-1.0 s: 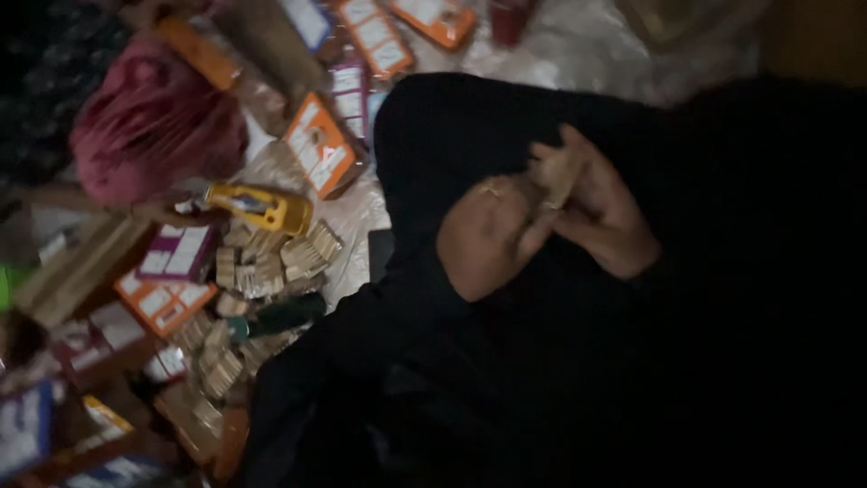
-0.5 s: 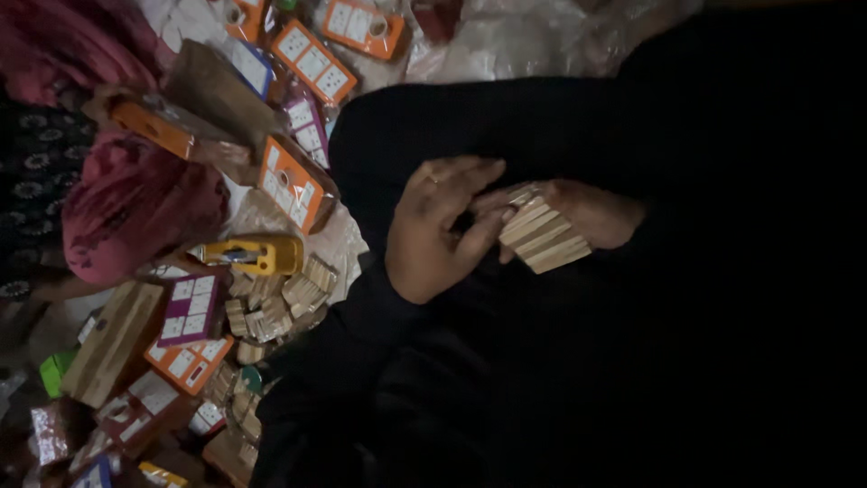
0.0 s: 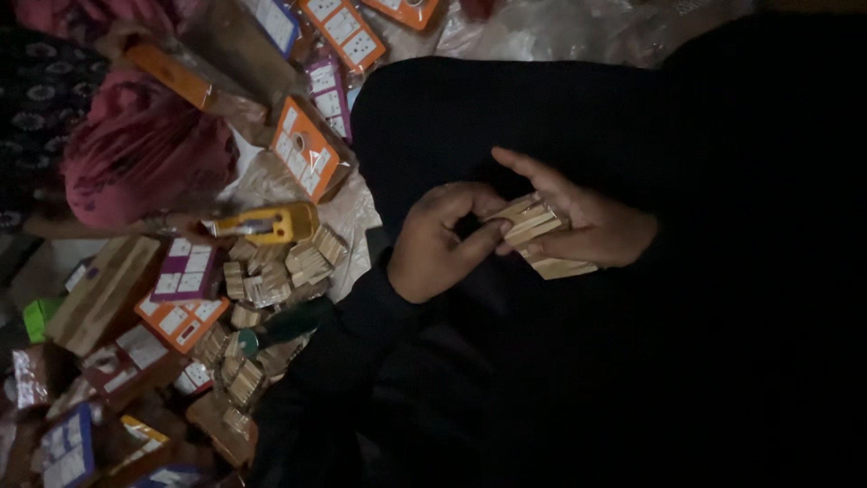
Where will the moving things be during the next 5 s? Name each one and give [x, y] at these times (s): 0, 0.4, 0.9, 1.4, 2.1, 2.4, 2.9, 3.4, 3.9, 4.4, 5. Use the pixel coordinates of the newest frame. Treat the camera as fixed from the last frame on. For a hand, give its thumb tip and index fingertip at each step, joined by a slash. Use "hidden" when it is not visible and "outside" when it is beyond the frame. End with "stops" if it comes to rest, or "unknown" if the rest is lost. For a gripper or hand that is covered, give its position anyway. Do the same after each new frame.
plastic-wrapped bundle of small wooden sticks: [542, 236] [504, 239] [487, 253] [483, 253] [486, 252] [486, 255] [491, 254] [496, 256] [494, 254] [460, 239] [456, 243]
left hand: [506, 226]/[503, 214] [467, 245]/[463, 233] [460, 253]/[463, 241] [451, 239]/[451, 241] [454, 256]/[460, 246] [456, 261]/[463, 250] [462, 258]/[469, 247] [468, 291]/[466, 259] [469, 294]/[467, 260] [452, 265]/[448, 230] [441, 263]/[442, 236]
right hand: [528, 250]/[497, 157] [511, 249]/[489, 218] [497, 267]/[485, 226] [488, 256]/[482, 236] [491, 256]/[482, 232] [489, 257]/[480, 235] [490, 249]/[485, 226] [495, 237]/[483, 216] [493, 243]/[481, 222] [476, 231]/[471, 215] [475, 226]/[478, 225]

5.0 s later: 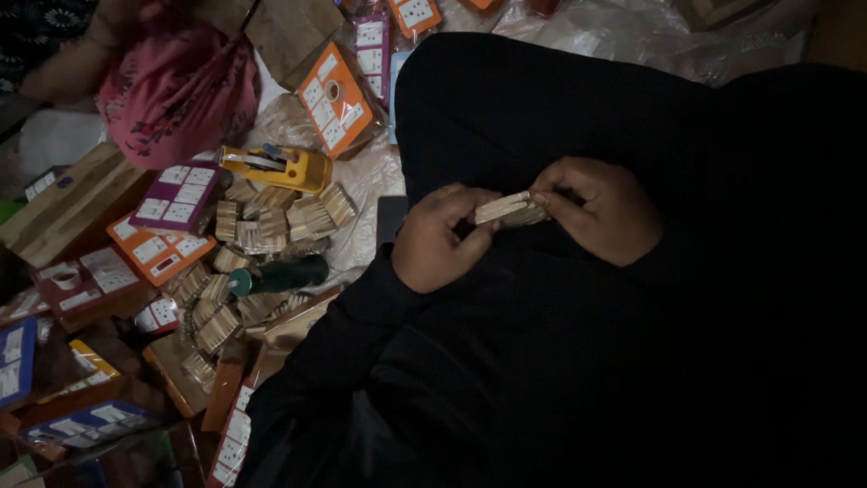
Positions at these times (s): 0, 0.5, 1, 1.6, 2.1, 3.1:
plastic-wrapped bundle of small wooden sticks: [511, 210] [516, 217] [522, 216] [510, 207] [509, 217] [527, 231]
left hand: [492, 226]/[499, 201] [491, 243]/[509, 216] [501, 243]/[514, 219] [482, 216]/[497, 196] [492, 240]/[507, 215] [507, 208]/[513, 179]
right hand: [534, 197]/[535, 197] [540, 192]/[537, 191] [541, 196]/[538, 193] [530, 206]/[524, 183] [529, 213]/[519, 198] [531, 210]/[521, 175]

